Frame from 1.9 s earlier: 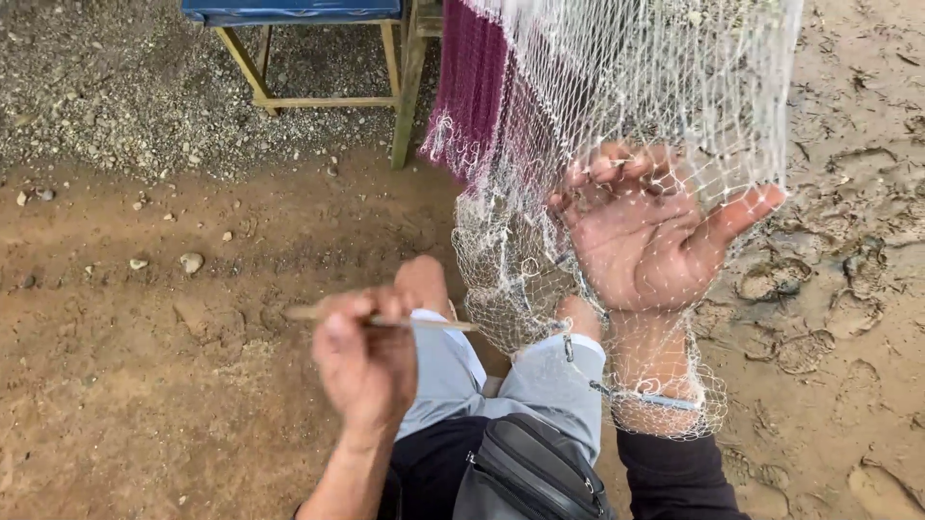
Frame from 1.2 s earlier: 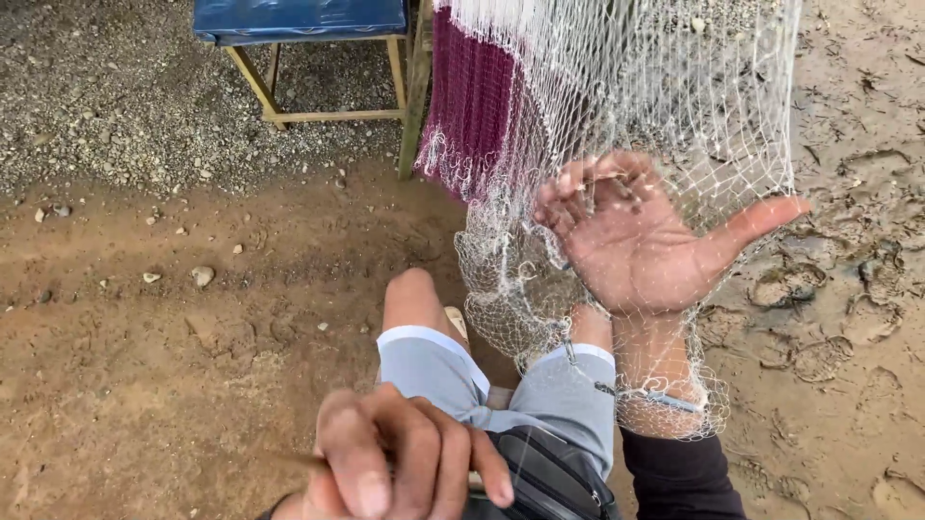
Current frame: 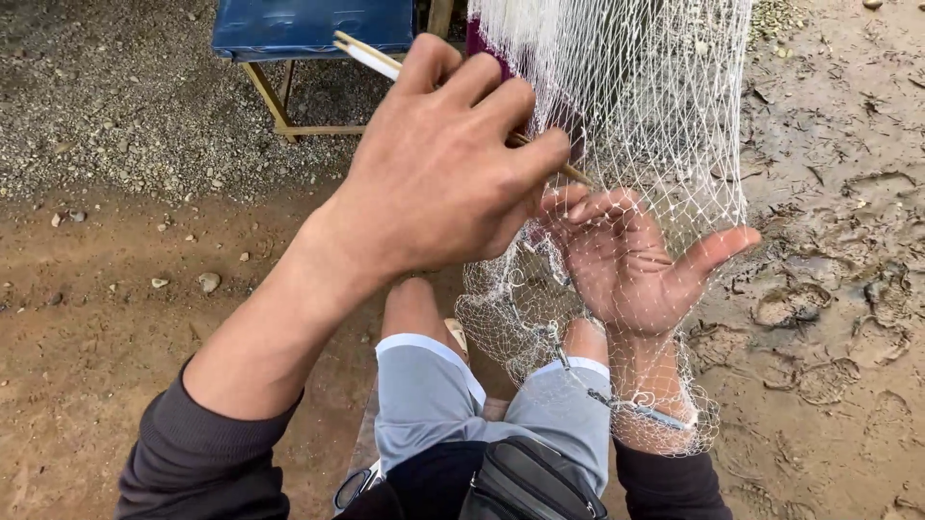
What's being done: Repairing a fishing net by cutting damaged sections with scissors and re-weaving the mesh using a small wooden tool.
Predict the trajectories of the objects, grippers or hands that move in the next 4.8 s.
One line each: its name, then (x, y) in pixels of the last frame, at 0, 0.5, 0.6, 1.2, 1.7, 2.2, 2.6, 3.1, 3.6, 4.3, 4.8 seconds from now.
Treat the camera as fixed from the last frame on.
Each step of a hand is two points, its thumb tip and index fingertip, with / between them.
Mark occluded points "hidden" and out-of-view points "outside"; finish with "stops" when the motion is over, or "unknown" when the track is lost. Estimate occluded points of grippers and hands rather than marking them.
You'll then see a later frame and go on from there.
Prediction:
wooden netting needle: (465, 110) (555, 156) (576, 173) (498, 179) (348, 191) (368, 231) (437, 308) (415, 274) (425, 323) (431, 325) (442, 348)
white fishing net: (619, 199) (615, 190) (614, 182) (611, 187) (609, 194) (634, 200) (652, 206) (633, 202) (635, 196) (622, 201) (632, 200)
left hand: (541, 164)/(533, 147) (621, 228)/(642, 174) (662, 233)/(668, 210) (458, 216)/(487, 201) (355, 225)/(359, 149) (470, 252)/(445, 173) (446, 320)/(459, 307) (413, 288)/(421, 268) (444, 327)/(445, 321) (432, 331)/(427, 342) (459, 350)/(448, 360)
right hand: (751, 243)/(585, 221) (747, 207)/(606, 199) (742, 207)/(595, 196) (745, 219)/(555, 173) (750, 224)/(564, 187) (781, 224)/(593, 190) (789, 209)/(652, 217) (778, 201)/(659, 230) (700, 181)/(692, 185) (673, 197)/(681, 186) (703, 183)/(691, 195)

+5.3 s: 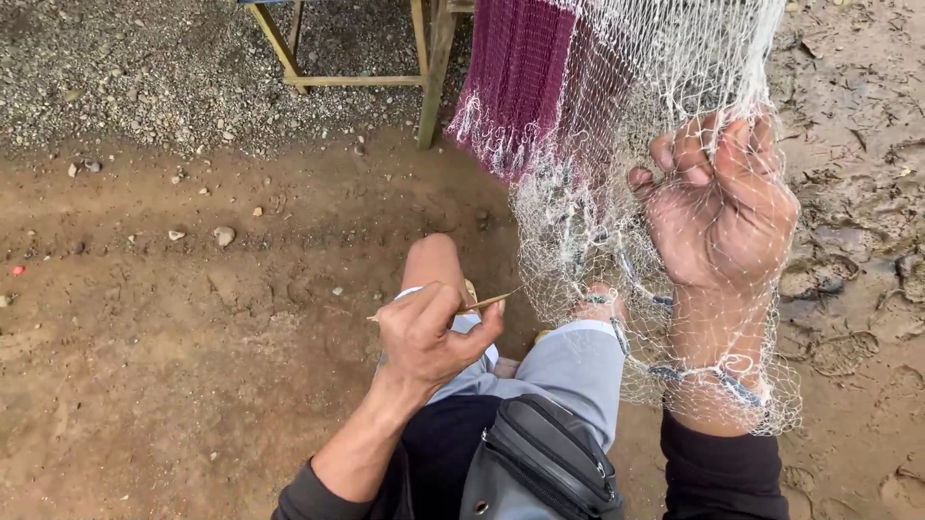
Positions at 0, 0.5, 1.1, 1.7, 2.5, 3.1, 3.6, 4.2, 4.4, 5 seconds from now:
wooden netting needle: (448, 309) (361, 265) (337, 362) hidden hidden (401, 395) (425, 373) (453, 123) (456, 106) (445, 88)
white fishing net: (662, 156) (659, 147) (653, 138) (643, 137) (655, 157) (651, 160) (641, 164) (661, 166) (654, 166) (654, 162)
left hand: (491, 297)/(457, 322) (334, 255)/(337, 248) (364, 347)/(368, 294) (443, 383)/(464, 369) (459, 453)/(484, 433) (447, 383)/(466, 369) (465, 358)/(479, 344) (627, 200)/(513, 161) (633, 174)/(515, 147) (620, 133)/(509, 134)
right hand: (718, 142)/(731, 155) (766, 134)/(727, 137) (785, 250)/(599, 136) (830, 198)/(628, 138) (815, 237)/(641, 218) (820, 237)/(660, 214) (794, 232)/(629, 218) (820, 226)/(657, 221) (812, 224)/(624, 220) (802, 239)/(616, 218)

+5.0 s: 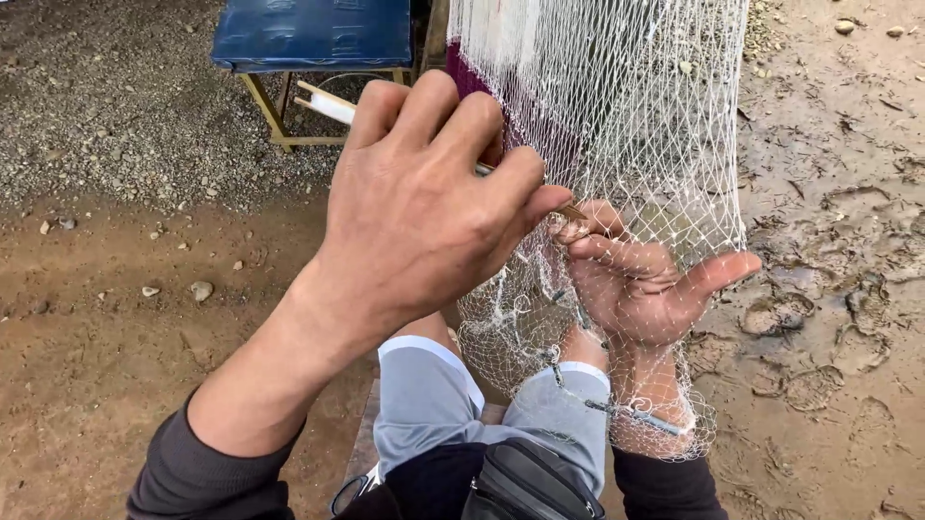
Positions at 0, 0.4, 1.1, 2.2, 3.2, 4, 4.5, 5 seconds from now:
wooden netting needle: (445, 153) (509, 183) (546, 403) (229, 425) (426, 447) (427, 390) (504, 336) (481, 454)
left hand: (584, 186)/(496, 188) (569, 210)/(536, 183) (527, 472)/(569, 414) (82, 432)/(126, 439) (450, 436)/(473, 420) (472, 367)/(488, 344) (540, 351)/(532, 363) (523, 447)/(490, 471)
right hand: (740, 270)/(587, 256) (756, 261)/(575, 256) (672, 239)/(735, 179) (755, 254)/(578, 227) (745, 253)/(569, 248) (755, 260)/(599, 267) (760, 251)/(600, 261) (764, 245)/(596, 250)

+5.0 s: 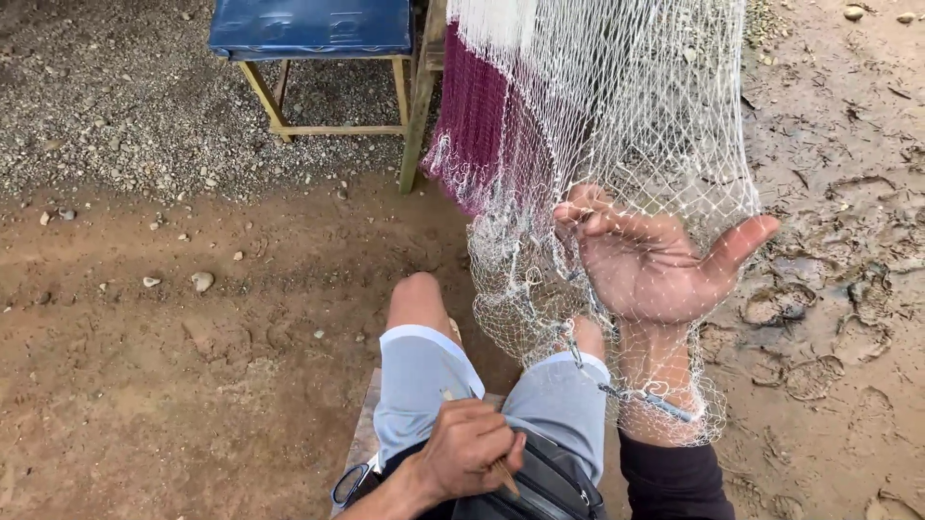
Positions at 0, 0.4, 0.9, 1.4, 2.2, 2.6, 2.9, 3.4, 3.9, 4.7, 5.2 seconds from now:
wooden netting needle: (481, 441) (481, 442) (479, 439) (359, 304) (463, 193) (512, 173) (547, 185) (571, 214) (613, 219) (415, 134) (480, 168)
white fishing net: (619, 192) (621, 194) (626, 193) (631, 192) (633, 192) (631, 185) (650, 185) (629, 187) (599, 191) (633, 183) (642, 185)
left hand: (523, 434)/(490, 457) (523, 436)/(492, 456) (522, 431)/(488, 450) (356, 284)/(368, 264) (560, 199)/(535, 186) (575, 197)/(554, 187) (633, 265)/(641, 207) (611, 287)/(619, 233) (697, 280)/(662, 242) (531, 182)/(493, 166) (546, 208)/(529, 191)
right hand: (770, 229)/(598, 233) (766, 233)/(600, 238) (770, 239)/(613, 234) (778, 238)/(615, 225) (781, 236)/(614, 221) (787, 230)/(605, 224) (788, 233)/(627, 211) (776, 250)/(616, 276) (728, 241)/(550, 208) (795, 222)/(598, 212) (802, 226)/(609, 223)

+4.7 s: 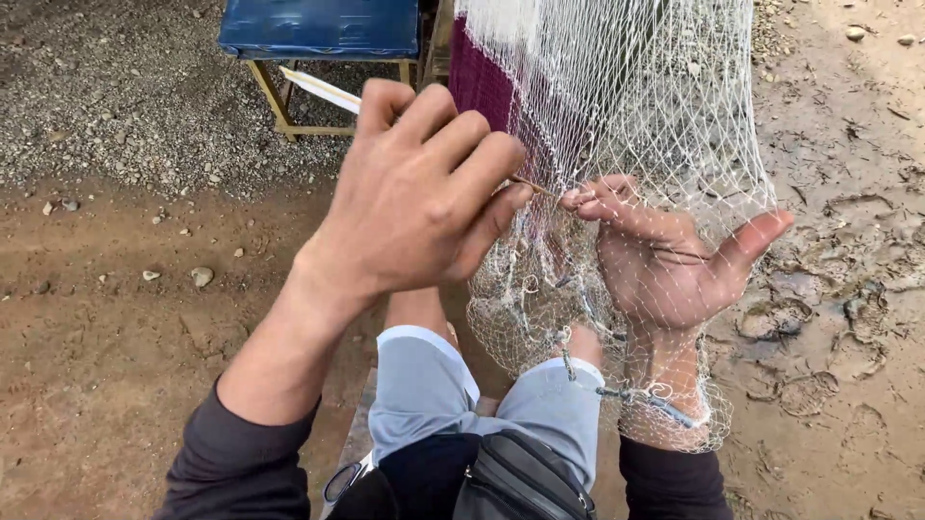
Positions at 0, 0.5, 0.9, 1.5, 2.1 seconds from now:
wooden netting needle: (419, 133) (481, 169) (513, 247) (360, 359) (422, 364)
white fishing net: (629, 188) (638, 190) (625, 189) (622, 195) (594, 197)
left hand: (530, 183)/(494, 167) (544, 209)/(528, 193) (590, 357)/(601, 212) (388, 351)/(450, 301) (452, 381)/(495, 349)
right hand: (784, 229)/(594, 215) (791, 233)/(605, 225) (750, 243)/(591, 227) (768, 240)/(593, 220) (737, 245)/(568, 237)

